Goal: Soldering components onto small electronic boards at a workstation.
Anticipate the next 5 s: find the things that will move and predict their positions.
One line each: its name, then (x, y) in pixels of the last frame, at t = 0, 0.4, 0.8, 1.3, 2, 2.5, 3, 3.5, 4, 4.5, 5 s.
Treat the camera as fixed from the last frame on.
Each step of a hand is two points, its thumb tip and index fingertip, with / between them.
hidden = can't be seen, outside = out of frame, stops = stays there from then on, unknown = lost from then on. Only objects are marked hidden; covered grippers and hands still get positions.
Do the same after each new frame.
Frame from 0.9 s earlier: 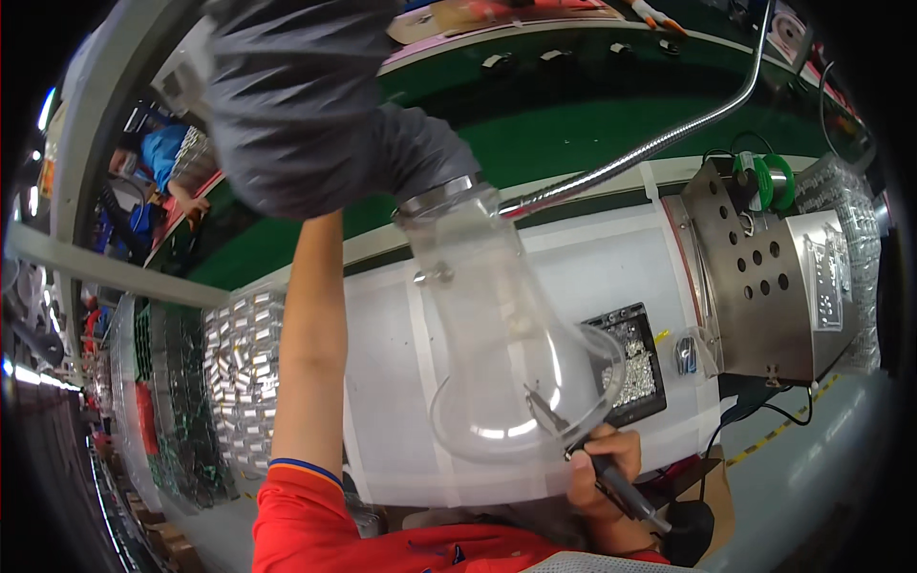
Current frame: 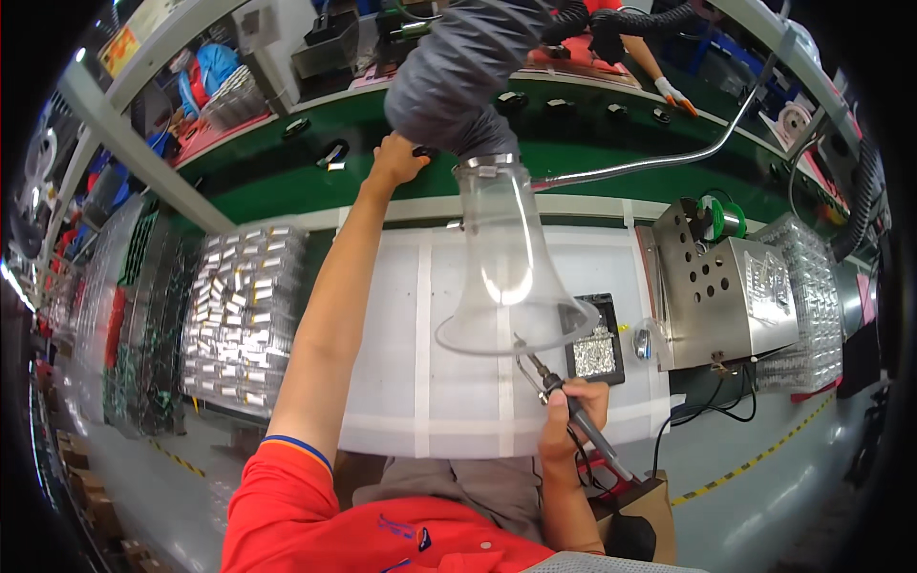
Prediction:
soldering iron with gray handle: (569, 405) (588, 399) (585, 391) (585, 395) (511, 384) (503, 383) (519, 393) (520, 392) (521, 393) (527, 394) (537, 392)
black oval housing with green circuit board: (423, 150) (416, 329) (439, 359) (439, 359) (439, 359) (439, 359) (439, 359) (439, 359) (439, 359) (439, 359) (443, 369)
small silver battery with wires: hidden hidden hidden (250, 315) (443, 382) (456, 410) (423, 367) (428, 347) (429, 347) (423, 345) (433, 345)
left hand: (424, 159)/(418, 132) (412, 346)/(403, 319) (277, 313)/(262, 305) (261, 335)/(239, 321) (427, 382)/(440, 377) (452, 409)/(460, 406) (436, 377)/(436, 372) (427, 352)/(431, 344) (430, 352)/(432, 345) (433, 353)/(435, 343) (438, 351)/(433, 344)
right hand: (557, 394)/(570, 391) (582, 383)/(590, 383) (584, 381)/(591, 379) (582, 383)/(590, 380) (486, 400)/(508, 371) (478, 404)/(496, 368) (498, 399)/(516, 377) (506, 387)/(522, 382) (506, 387)/(522, 382) (513, 387)/(529, 381) (531, 387)/(541, 382)

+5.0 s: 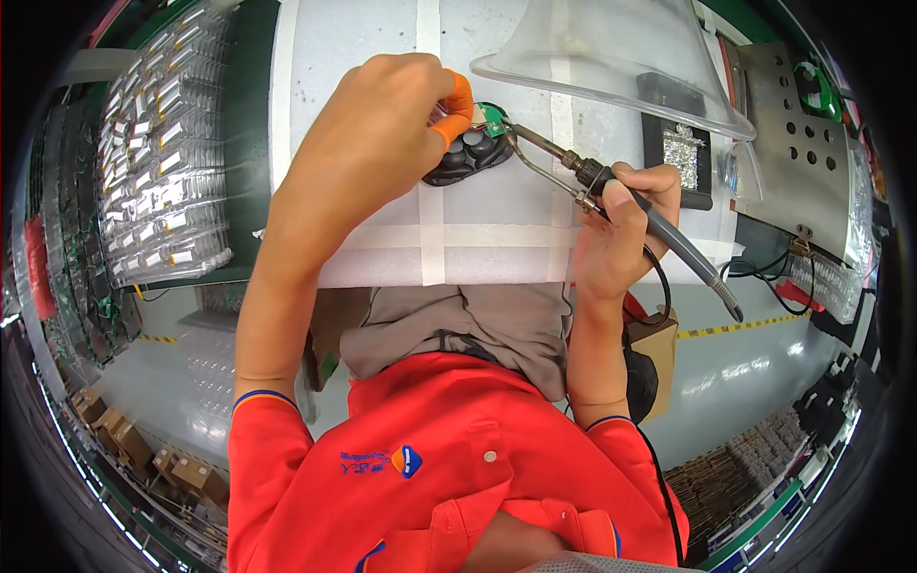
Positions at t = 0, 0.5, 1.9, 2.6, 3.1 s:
soldering iron with gray handle: (622, 198) (616, 191) (665, 208) (659, 218) (681, 223)
black oval housing with green circuit board: (463, 146) (463, 146) hidden outside hidden
small silver battery with wires: (437, 113) hidden hidden outside hidden
black oval housing with green circuit board: hidden hidden hidden outside (365, 128)
left hand: (456, 116)/(448, 105) (455, 116)/(443, 107) outside outside (391, 130)/(354, 100)
right hand: (613, 187)/(628, 183) (602, 177)/(619, 175) (658, 197)/(673, 196) (652, 200)/(660, 203) (678, 192)/(686, 193)

